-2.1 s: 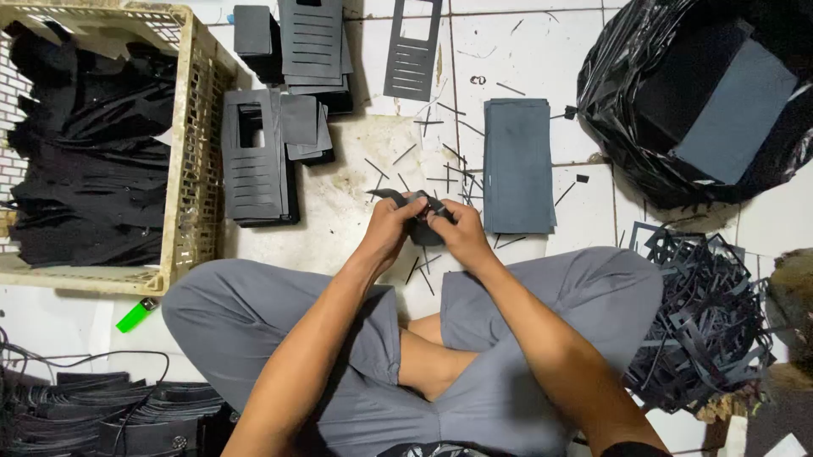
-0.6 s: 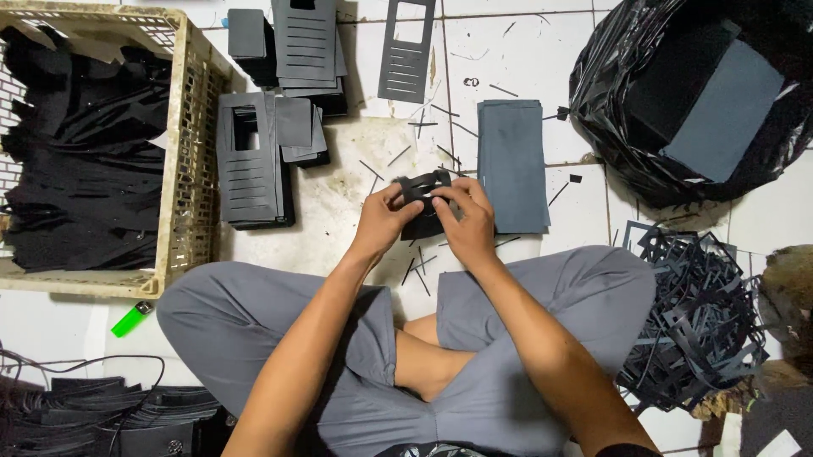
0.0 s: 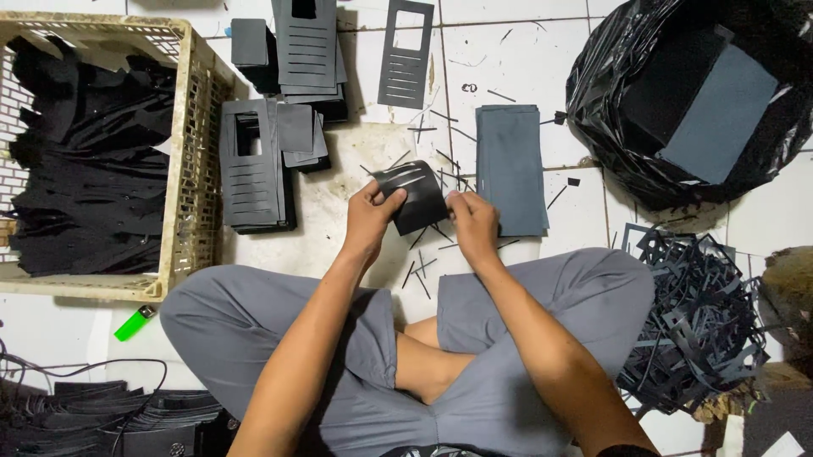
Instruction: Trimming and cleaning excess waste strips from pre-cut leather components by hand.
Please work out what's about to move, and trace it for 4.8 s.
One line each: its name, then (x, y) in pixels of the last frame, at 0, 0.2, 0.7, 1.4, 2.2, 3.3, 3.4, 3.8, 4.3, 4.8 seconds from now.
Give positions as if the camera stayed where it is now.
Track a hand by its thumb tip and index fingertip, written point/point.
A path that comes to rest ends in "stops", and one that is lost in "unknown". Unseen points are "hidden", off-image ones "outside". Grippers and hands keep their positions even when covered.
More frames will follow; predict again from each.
left hand: (404, 192)/(400, 178) (410, 195)/(403, 179) (427, 201)/(421, 202) (413, 194)/(410, 203) (418, 203)/(413, 193) (425, 206)/(417, 201) (424, 205)/(416, 196) (422, 198)/(409, 203) (421, 201)/(416, 216) (419, 200)/(413, 206)
right hand: (452, 198)/(446, 215) (440, 201)/(436, 198) (430, 207)/(429, 207) (425, 207)/(423, 205) (426, 208)/(425, 200) (440, 211)/(428, 211) (443, 206)/(430, 211) (442, 207)/(435, 212) (449, 213)/(437, 224) (429, 206)/(421, 220)

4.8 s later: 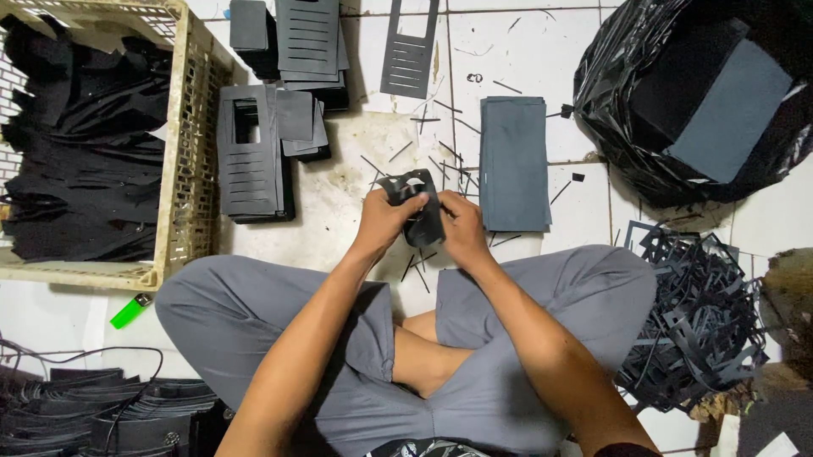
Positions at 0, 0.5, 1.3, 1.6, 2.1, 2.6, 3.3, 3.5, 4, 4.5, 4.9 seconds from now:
black slotted leather panel with window: (418, 206) (411, 196) (414, 195) (413, 193) (416, 198) (418, 200) (419, 203) (422, 204) (397, 182) (418, 195) (417, 193)
left hand: (423, 194)/(417, 200) (411, 180)/(411, 185) (422, 200)/(419, 204) (428, 199)/(425, 203) (423, 200)/(418, 204) (422, 192)/(414, 196) (428, 193)/(414, 198) (431, 196)/(412, 202) (399, 173)/(397, 180) (425, 186)/(418, 194) (432, 200)/(420, 199)
right hand: (434, 200)/(425, 214) (433, 216)/(421, 207) (428, 209)/(428, 208) (436, 208)/(436, 208) (426, 206)/(426, 208) (453, 202)/(437, 188) (434, 205)/(434, 202) (433, 205)/(432, 204) (441, 214)/(438, 216) (431, 205)/(432, 202) (434, 207)/(435, 208)

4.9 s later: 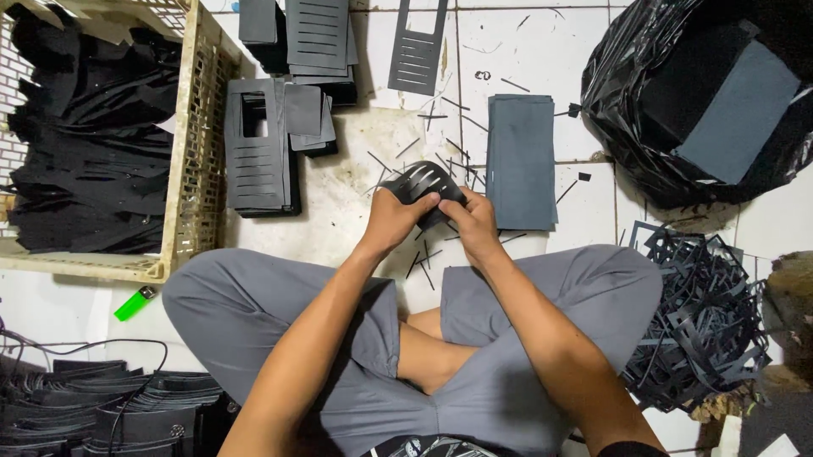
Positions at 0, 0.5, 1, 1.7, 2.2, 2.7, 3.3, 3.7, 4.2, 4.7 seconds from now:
black slotted leather panel with window: (423, 189) (420, 186) (421, 186) (414, 180) (413, 183) (420, 185) (417, 183) (416, 179) (419, 181) (399, 168)
left hand: (438, 197)/(427, 196) (429, 181)/(425, 181) (438, 190)/(427, 190) (425, 183)/(415, 186) (438, 197)/(435, 193) (436, 184)/(426, 179) (441, 196)/(427, 190) (432, 186)/(417, 180) (427, 194)/(424, 178) (412, 174)/(404, 160)
right hand: (440, 204)/(441, 205) (458, 191)/(444, 181) (440, 200)/(438, 193) (462, 181)/(440, 199) (449, 208)/(446, 209) (460, 203)/(444, 181) (446, 197)/(441, 194) (448, 194)/(442, 199) (444, 202)/(438, 217) (447, 193)/(438, 217)

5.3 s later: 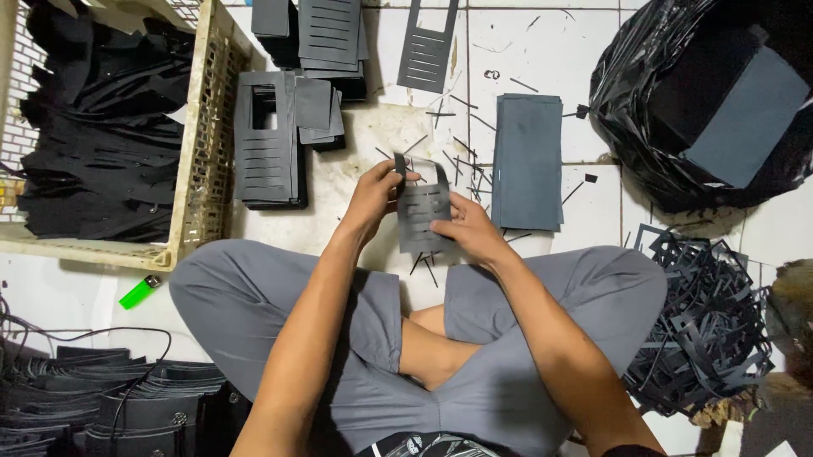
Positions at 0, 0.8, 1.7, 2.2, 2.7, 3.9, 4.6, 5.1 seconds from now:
black slotted leather panel with window: (423, 211) (323, 182) (267, 137) stops
leather sheets, black with blue-grey backs: (528, 161) (528, 161) (528, 161) (528, 161) (524, 165) (500, 190) (476, 208) (482, 211)
left hand: (399, 177)/(408, 162) (285, 170)/(294, 134) (240, 170)/(237, 147) (413, 183)/(422, 167) (495, 206)/(497, 188) (450, 141)/(487, 158) (440, 167)/(473, 180) (471, 177)/(485, 182)
right hand: (432, 226)/(430, 195) (347, 189)/(350, 147) (322, 170)/(321, 164) (549, 192)/(554, 181) (546, 196)/(555, 188) (443, 213)/(450, 175) (523, 203)/(509, 200) (529, 180)/(520, 176)

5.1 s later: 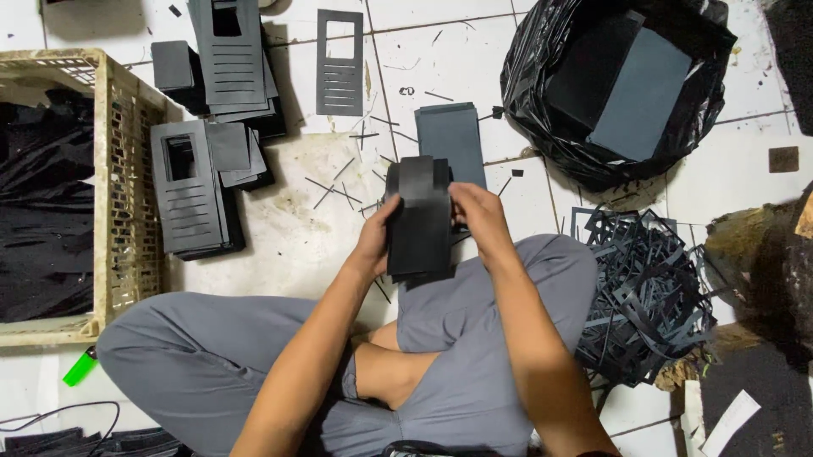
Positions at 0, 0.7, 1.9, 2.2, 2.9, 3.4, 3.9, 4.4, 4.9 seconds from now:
black pre-cut leather panel with window: (419, 218) (449, 172) (449, 170) (446, 172) (413, 186) (349, 266) (372, 229) (361, 246) (364, 256)
leather sheets, black with blue-grey backs: (422, 226) (449, 177) (443, 172) stops
left hand: (398, 198)/(416, 199) (423, 212)/(415, 199) (428, 213)/(431, 201) (434, 218)/(430, 198) (386, 211)/(385, 192) (294, 258)/(289, 233) (323, 290)/(336, 246) (322, 212)/(333, 210) (307, 212)/(306, 214)
right hand: (453, 192)/(446, 189) (485, 178)/(485, 166) (484, 179)/(476, 176) (485, 178)/(478, 174) (450, 203)/(445, 217) (366, 250)/(340, 291) (386, 217)/(386, 212) (359, 239)/(359, 235) (362, 231)/(353, 230)

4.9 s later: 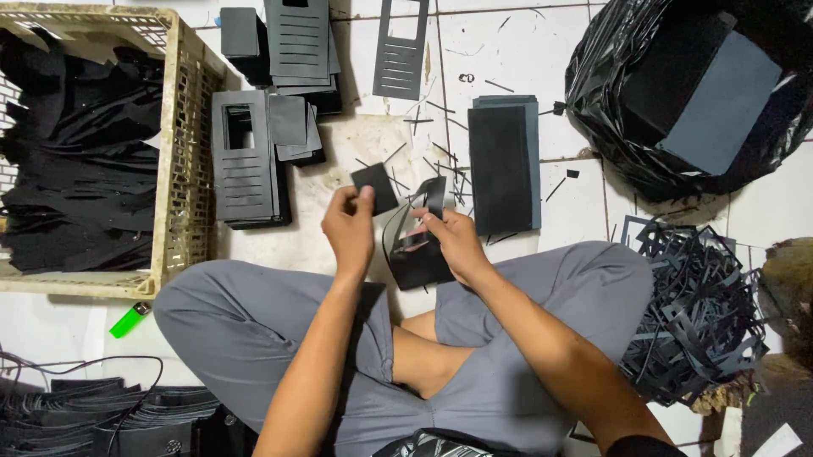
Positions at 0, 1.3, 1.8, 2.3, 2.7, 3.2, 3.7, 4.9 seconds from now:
black pre-cut leather panel with window: (419, 241) (408, 227) (409, 243) (409, 259) (412, 260) (407, 231) (409, 236) (391, 220)
small black leather rectangle: (375, 189) (287, 128) stops
left hand: (369, 192)/(367, 195) (399, 202)/(394, 196) (409, 213)/(413, 215) (420, 232)/(422, 242) (421, 226)/(424, 237) (422, 216)/(411, 206) (421, 208)/(417, 209) (383, 176)/(392, 178)
right hand: (421, 216)/(411, 215) (428, 214)/(419, 205) (434, 206)/(438, 193) (424, 220)/(421, 217) (454, 198)/(438, 199) (434, 207)/(432, 205) (428, 207)/(421, 209) (430, 214)/(409, 193)

